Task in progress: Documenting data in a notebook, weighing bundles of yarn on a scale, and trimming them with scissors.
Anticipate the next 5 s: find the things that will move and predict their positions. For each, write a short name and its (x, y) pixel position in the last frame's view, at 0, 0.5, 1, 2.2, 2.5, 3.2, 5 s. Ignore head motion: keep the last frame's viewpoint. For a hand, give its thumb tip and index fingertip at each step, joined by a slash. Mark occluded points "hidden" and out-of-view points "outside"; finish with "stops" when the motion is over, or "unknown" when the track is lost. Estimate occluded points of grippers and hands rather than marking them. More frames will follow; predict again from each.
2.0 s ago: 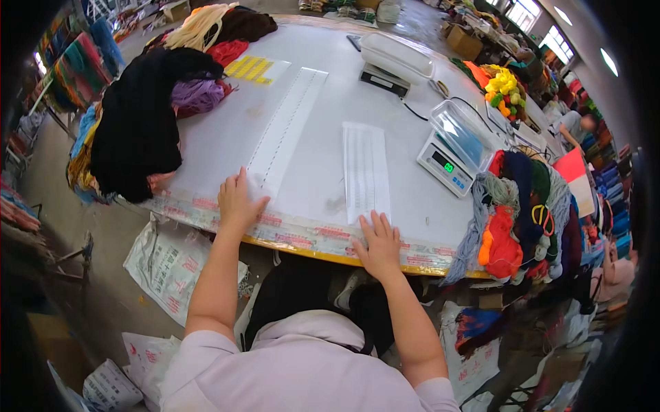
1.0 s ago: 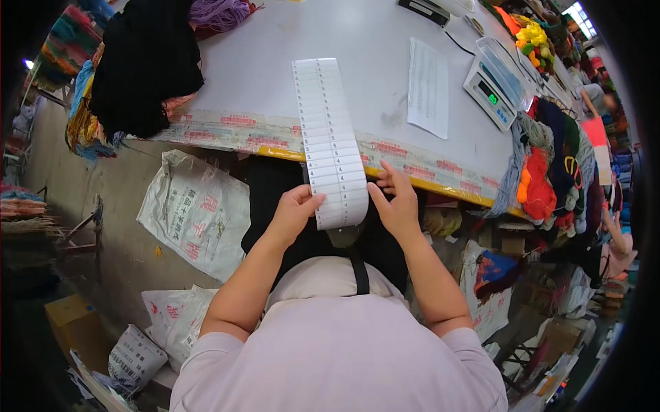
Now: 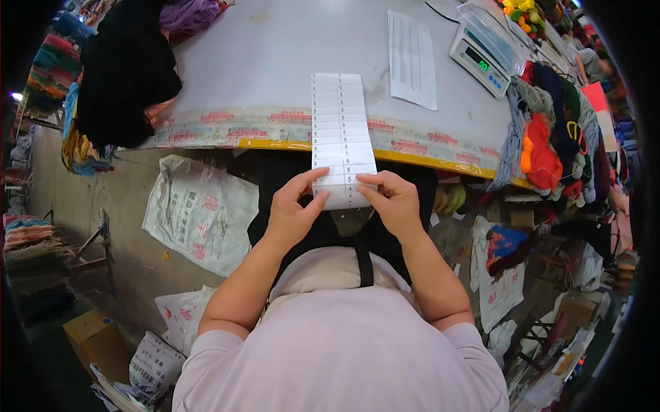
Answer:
white label sheet marked 4: (341, 144) (350, 143) (360, 144) (376, 147) (391, 153) (362, 186) (296, 197)
left hand: (325, 195)/(324, 172) (337, 192)/(342, 181) (349, 169)/(354, 144) (357, 189)/(361, 178) (315, 151)/(322, 153) (337, 186)/(328, 177) (300, 149)/(296, 164)
right hand: (361, 191)/(359, 176) (365, 191)/(373, 184) (383, 166)/(387, 155) (405, 195)/(410, 187) (429, 183)/(434, 181) (412, 198)/(417, 198) (378, 163)/(383, 167)

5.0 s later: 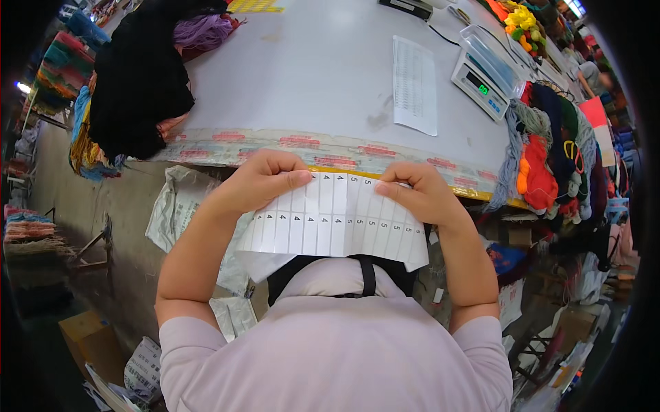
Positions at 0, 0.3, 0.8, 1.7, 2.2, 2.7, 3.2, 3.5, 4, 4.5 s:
white label sheet marked 4: (304, 218) (273, 198) (322, 194) (347, 159) (322, 178) (382, 180) (315, 139) (321, 173) (331, 183) (393, 213)
white label sheet marked 5: (387, 221) (421, 219) (469, 165) (463, 183) (404, 162) (417, 150) (402, 180) (445, 218) (456, 214) (465, 211)
left hand: (309, 174)/(305, 188) (274, 159)/(273, 167) (308, 158)/(313, 167) (330, 129)/(335, 136) (305, 137)/(312, 140) (354, 152)/(359, 154) (300, 91)/(302, 95) (302, 125)/(308, 130) (314, 144)/(318, 148) (367, 211)/(377, 181)
right hand: (380, 190)/(384, 193) (432, 184)/(432, 189) (469, 145)/(475, 140) (450, 167)/(460, 154) (363, 149)/(368, 137) (380, 220)/(376, 204) (416, 201)/(414, 186) (453, 242)/(452, 230) (442, 196)/(447, 191) (419, 214)/(435, 172)

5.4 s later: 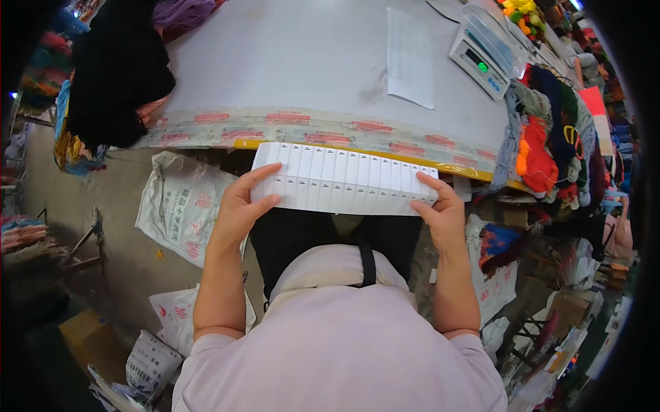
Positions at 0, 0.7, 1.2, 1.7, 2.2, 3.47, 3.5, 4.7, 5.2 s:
white label sheet marked 4: (345, 180) (334, 195) (329, 194) (329, 175) (329, 172) (333, 169) (331, 169) (323, 221) (411, 243)
left hand: (279, 199)/(278, 167) (272, 201)/(269, 191) (262, 180)/(265, 183) (262, 153)/(265, 159) (265, 147)/(267, 154) (263, 145)/(270, 150) (262, 146)/(269, 151) (261, 196)/(262, 207) (353, 235)/(370, 214)
right hand: (412, 205)/(418, 174) (409, 198)/(411, 191) (406, 185)/(403, 189) (399, 165)/(388, 176) (400, 160)/(391, 170) (418, 177)/(409, 176) (416, 174)/(404, 175) (372, 232)/(368, 230) (423, 262)/(421, 248)

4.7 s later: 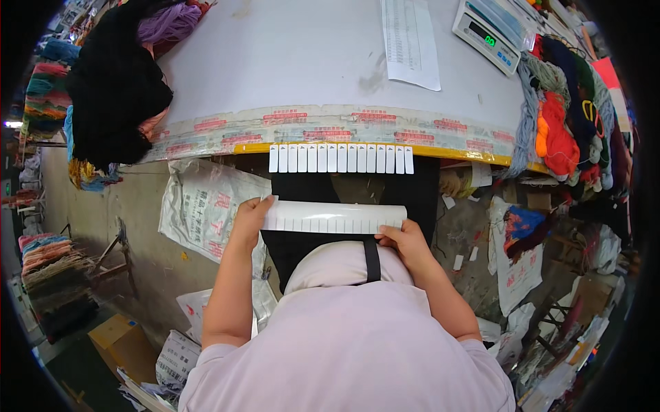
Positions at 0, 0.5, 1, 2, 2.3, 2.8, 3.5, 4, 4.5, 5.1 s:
white label sheet marked 4: (334, 217) (419, 242) (464, 236) (454, 185) (452, 176) (466, 181) (462, 171) (463, 171) (478, 172) (462, 175)
left hand: (271, 196)/(273, 208) (355, 237)/(376, 212) (412, 232)/(422, 218) (391, 166)/(390, 169) (390, 160)/(387, 160) (429, 168)/(427, 182) (416, 151)/(421, 169) (414, 154)/(422, 168) (423, 183)/(424, 188) (422, 184)/(421, 192)
right hand: (384, 227)/(381, 224) (434, 261)/(429, 248) (503, 240)/(541, 222) (513, 182)/(505, 184) (503, 176)/(499, 173) (510, 169)/(503, 170) (505, 162)/(499, 167) (510, 174)/(515, 162) (433, 173)/(430, 155) (514, 168)/(506, 172)

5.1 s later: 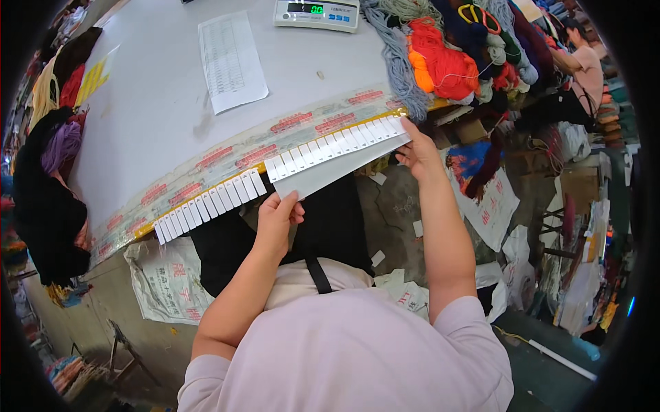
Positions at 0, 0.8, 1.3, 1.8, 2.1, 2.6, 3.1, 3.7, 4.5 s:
white label sheet marked 4: (340, 160) (332, 183) (358, 223) (367, 237) (387, 205) (346, 224) (351, 248) (422, 221) hidden
left hand: (294, 192)/(297, 200) (296, 211)/(301, 217) (300, 247)/(306, 245) (298, 249)/(302, 246) (294, 238)/(292, 226) (332, 232)/(338, 225) (349, 208)/(356, 216) (295, 212)/(297, 178) (240, 132)/(261, 86)
right hand: (403, 120)/(399, 128) (387, 156)/(388, 158) (419, 202)/(417, 189) (427, 223)/(429, 201) (444, 216)/(439, 209) (346, 252)/(344, 250) (341, 271)/(360, 230) (420, 203)/(412, 214) (436, 96)/(442, 87)

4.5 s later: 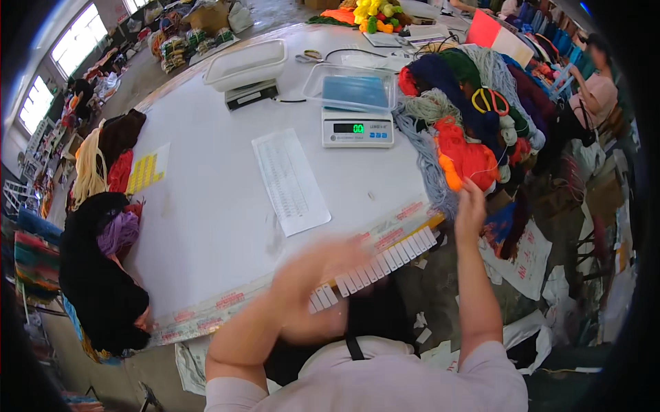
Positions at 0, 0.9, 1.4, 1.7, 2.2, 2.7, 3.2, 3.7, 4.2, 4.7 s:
white digital scale with clear tray: (356, 108) (356, 106) (360, 105) (360, 104) (359, 106) (354, 159) (349, 165) stops
black yarn skein: (93, 273) (93, 273) (93, 273) (93, 273) (93, 273) (93, 273) (93, 273) (95, 292) (33, 297) (162, 411)
left hand: (346, 290)/(358, 260) (344, 140)/(337, 133) (328, 108)/(309, 106) (329, 107)/(318, 99) (329, 122)/(312, 109) (326, 195)/(304, 168) (112, 254)/(86, 253) (109, 325)/(102, 304) unknown
right hand: (462, 193)/(466, 182) (395, 97)/(388, 106) (406, 98)/(401, 100) (404, 94)/(398, 99) (404, 97)/(392, 104) (412, 148)/(397, 150) (450, 175)/(447, 162) (415, 180)/(415, 161) (355, 212)/(351, 184) outside/(125, 410)

